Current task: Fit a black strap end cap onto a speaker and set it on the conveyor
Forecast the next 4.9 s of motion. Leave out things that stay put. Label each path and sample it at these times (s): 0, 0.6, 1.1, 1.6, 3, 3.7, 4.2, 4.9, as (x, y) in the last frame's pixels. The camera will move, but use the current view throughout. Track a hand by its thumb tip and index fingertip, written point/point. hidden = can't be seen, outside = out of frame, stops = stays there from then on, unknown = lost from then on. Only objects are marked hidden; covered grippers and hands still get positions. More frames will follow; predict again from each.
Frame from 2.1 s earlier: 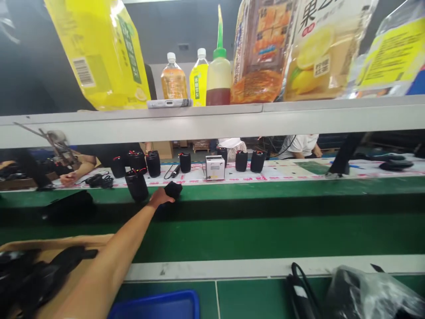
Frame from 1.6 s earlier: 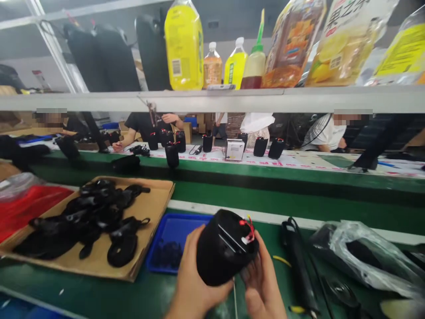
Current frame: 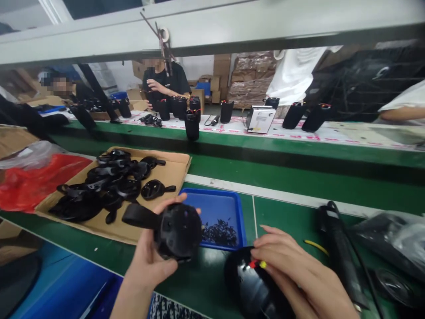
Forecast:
black cylindrical speaker: (256, 285) (280, 301) (278, 304) (291, 311) outside (281, 302) (270, 303) (273, 297)
black end cap with strap: (178, 232) (266, 235) (274, 254) (283, 258) (318, 285) (299, 298) (291, 303) (291, 294)
left hand: (173, 260)/(169, 202) (236, 260)/(234, 214) (230, 259)/(265, 244) (216, 253)/(272, 240) (238, 292)/(266, 232) outside/(291, 253) outside/(300, 282) outside/(294, 271)
right hand: (274, 264)/(255, 261) (273, 262)/(260, 252) (277, 255)/(282, 257) (284, 254)/(279, 253) (273, 256)/(264, 247) outside/(295, 268) outside/(269, 252) outside/(267, 253)

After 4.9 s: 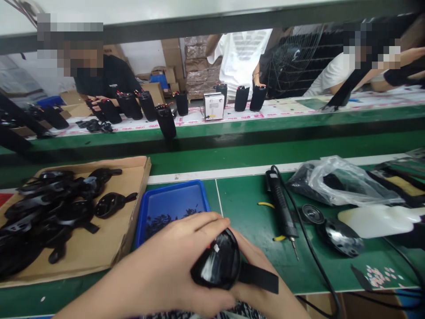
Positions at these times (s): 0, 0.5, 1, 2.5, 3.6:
black cylindrical speaker: (216, 263) (213, 259) (211, 260) (206, 256) (203, 255)
black end cap with strap: (216, 257) (214, 253) (211, 252) (207, 250) (204, 248)
left hand: (232, 297)/(235, 233) (232, 316)/(223, 215) (235, 309)/(210, 197) (228, 300)/(199, 202) (231, 298)/(199, 189)
right hand: (218, 295)/(222, 226) (274, 241)/(263, 240) (238, 254)/(208, 246) (232, 210)/(219, 220) (213, 236)/(206, 240)

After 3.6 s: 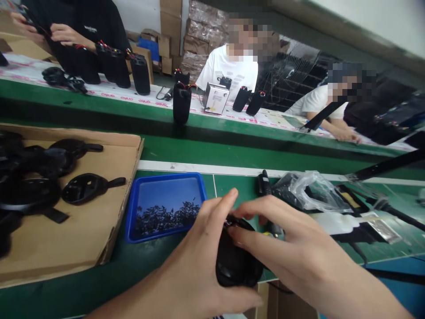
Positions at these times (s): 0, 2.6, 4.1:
black cylindrical speaker: (236, 259) (249, 275) (224, 280)
black end cap with strap: (236, 251) (251, 269) (223, 272)
right hand: (249, 239)/(234, 241) (255, 251)/(259, 255) (220, 281)/(222, 225)

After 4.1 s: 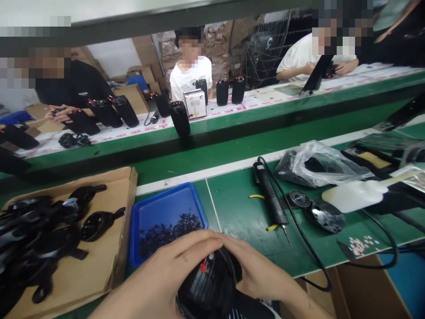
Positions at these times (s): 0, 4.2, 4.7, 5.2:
black cylindrical speaker: (209, 291) hidden hidden (217, 242)
black end cap with strap: (209, 282) hidden hidden (217, 237)
black cylindrical speaker: (180, 119) hidden (205, 125) (200, 129)

